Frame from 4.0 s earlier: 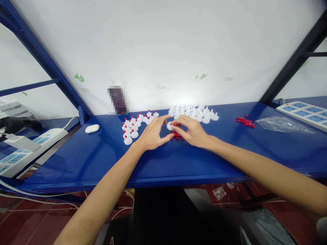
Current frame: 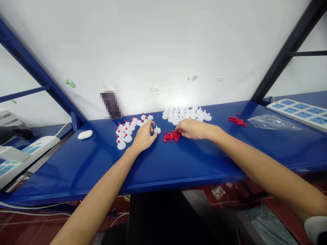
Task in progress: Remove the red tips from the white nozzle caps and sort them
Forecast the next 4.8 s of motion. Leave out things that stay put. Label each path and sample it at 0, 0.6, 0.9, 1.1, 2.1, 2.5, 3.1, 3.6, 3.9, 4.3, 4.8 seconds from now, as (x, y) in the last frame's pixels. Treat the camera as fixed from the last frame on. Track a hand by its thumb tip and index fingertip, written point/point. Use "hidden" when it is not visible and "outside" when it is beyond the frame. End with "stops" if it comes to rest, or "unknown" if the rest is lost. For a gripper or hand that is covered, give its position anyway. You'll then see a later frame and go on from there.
white nozzle cap: (157, 130) (160, 127) (161, 125) (162, 123) hidden hidden hidden hidden hidden hidden hidden
white nozzle cap: (142, 125) (142, 125) (142, 125) (142, 125) (146, 124) (154, 124) (171, 123) (172, 129) (171, 130) (169, 127) (171, 131)
left hand: (156, 133)/(156, 127) (156, 135)/(161, 132) (157, 134)/(162, 130) (158, 132)/(163, 128) (147, 126)/(152, 122) (163, 123)/(167, 119) (166, 128)/(170, 124) (169, 130)/(168, 133) (169, 129)/(166, 136) (166, 129)/(165, 135) (165, 133)/(164, 135)
right hand: (183, 132)/(179, 137) (183, 132)/(175, 133) (181, 129)/(175, 130) (179, 128)/(174, 128) (171, 124)/(179, 126) (168, 132)/(168, 118) (168, 126)/(174, 130) (168, 119)/(178, 134) (169, 125)/(177, 133) (172, 129)/(167, 125) (171, 133)/(175, 132)

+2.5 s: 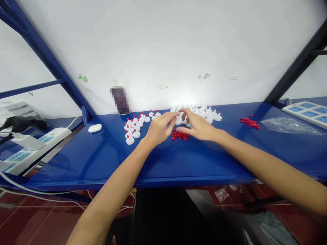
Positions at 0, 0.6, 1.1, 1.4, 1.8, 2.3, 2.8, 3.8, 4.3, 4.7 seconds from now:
white nozzle cap: (164, 121) (183, 121) (184, 126) (183, 127) (180, 125) (181, 128) (194, 116) (203, 123) hidden hidden
left hand: (174, 120)/(178, 116) (176, 125)/(180, 122) (179, 127)/(178, 131) (180, 127)/(176, 133) (176, 127)/(174, 132) (174, 131)/(173, 132) (162, 128)/(168, 125) (162, 128)/(165, 124) (157, 120)/(159, 109) (157, 118)/(157, 117)
right hand: (178, 129)/(178, 115) (179, 123)/(184, 128) (180, 116)/(188, 132) (181, 122)/(188, 131) (182, 127)/(177, 122) (181, 131)/(185, 130) (190, 115)/(188, 112) (202, 122)/(202, 120) (193, 116)/(194, 117) (185, 121)/(183, 122)

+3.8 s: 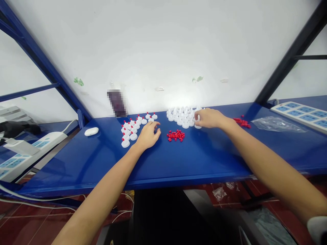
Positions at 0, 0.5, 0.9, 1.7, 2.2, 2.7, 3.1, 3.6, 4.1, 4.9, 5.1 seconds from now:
white nozzle cap: (151, 120) hidden hidden (180, 121) (178, 125) (175, 124) (173, 127) (175, 129) (174, 126) (180, 131) (184, 122)
left hand: (159, 130)/(161, 125) (154, 121)/(155, 111) (154, 120)/(154, 119) (175, 123)/(177, 121) (175, 129)/(175, 131) (172, 127)/(169, 132) (168, 129)/(170, 130) (172, 133)/(169, 132) (169, 129)/(168, 128) (163, 129)/(164, 130) (153, 124)/(156, 124)
right hand: (197, 123)/(197, 121) (188, 117)/(189, 118) (180, 122)/(179, 123) (176, 124)/(173, 118) (176, 130)/(172, 121) (172, 133)/(169, 123) (174, 132)/(171, 126) (173, 132)/(179, 134) (173, 130)/(179, 133) (177, 133)/(183, 133) (180, 125)/(185, 127)

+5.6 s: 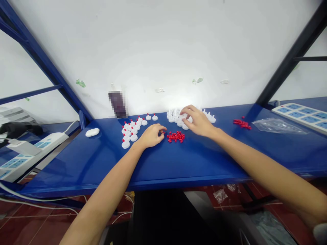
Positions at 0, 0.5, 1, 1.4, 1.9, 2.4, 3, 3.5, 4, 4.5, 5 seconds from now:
white nozzle cap: (184, 116) (206, 110) (210, 123) stops
white nozzle cap: (155, 118) (155, 118) (155, 118) (155, 118) (155, 118) (155, 118) (159, 121) (162, 124) (162, 121) (175, 122) (173, 127)
white nozzle cap with red tip: (148, 117) (148, 117) (148, 117) (148, 117) (148, 117) (148, 117) hidden hidden hidden (157, 126) hidden
left hand: (161, 134)/(167, 131) (162, 133)/(167, 134) (164, 131)/(166, 132) (164, 133)/(168, 132) (164, 133)/(170, 131) (163, 131)/(164, 130) (157, 116)/(155, 112) (162, 122)/(159, 122) (160, 117)/(157, 125) (160, 116)/(163, 126) (160, 122)/(158, 132)
right hand: (183, 120)/(179, 116) (205, 110)/(204, 111) (211, 123)/(210, 123) (210, 117)/(207, 115) (206, 118)/(202, 118) (204, 120)/(200, 120) (200, 121)/(197, 122) (200, 123)/(195, 124) (176, 127)/(172, 119) (171, 127)/(176, 127) (171, 132)/(174, 131)

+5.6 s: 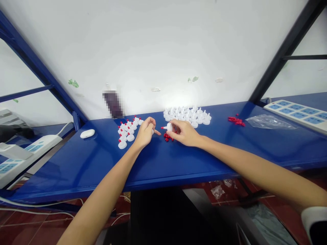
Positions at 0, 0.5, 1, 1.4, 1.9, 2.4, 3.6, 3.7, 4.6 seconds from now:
white nozzle cap: (169, 127) (169, 127) (169, 128) (169, 128) (167, 131) (172, 137) (174, 136) (175, 136) (174, 133)
white nozzle cap with red tip: hidden hidden hidden hidden (157, 126) (161, 128) stops
left hand: (154, 126)/(155, 125) (160, 127)/(163, 128) (156, 130)/(166, 126) (159, 131)/(165, 132) (164, 134)/(162, 135) (169, 139)/(165, 137) (170, 140)/(167, 143) (170, 141)/(167, 144) (170, 136)/(169, 141)
right hand: (167, 133)/(169, 130) (169, 133)/(166, 126) (170, 134)/(168, 127) (168, 134)/(167, 128) (167, 139)/(171, 136) (166, 141)/(174, 140) (168, 138)/(179, 141) (169, 140)/(179, 143) (168, 133)/(178, 140)

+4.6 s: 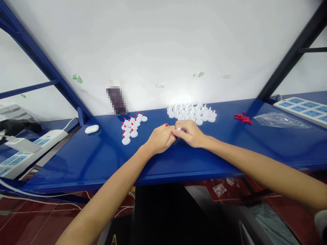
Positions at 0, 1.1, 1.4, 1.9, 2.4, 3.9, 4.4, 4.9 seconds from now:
white nozzle cap: (178, 129) (181, 130) (179, 132) (179, 132) (178, 131) (170, 131) (159, 127) (160, 127)
white nozzle cap with red tip: (167, 125) (166, 124) (166, 123) (164, 123) (164, 124) (159, 120) (147, 119) (148, 121)
left hand: (174, 133)/(173, 138) (174, 133)/(172, 135) (173, 134)/(171, 134) (173, 134)/(170, 134) (175, 133)/(173, 136) (172, 132)/(168, 130) (161, 127)/(161, 127) (166, 127)/(160, 133)
right hand: (173, 130)/(182, 137) (175, 133)/(182, 136) (174, 135)/(181, 137) (171, 133)/(180, 137) (172, 132)/(182, 136) (175, 132)/(175, 135) (188, 113)/(181, 111) (193, 131)/(189, 133)

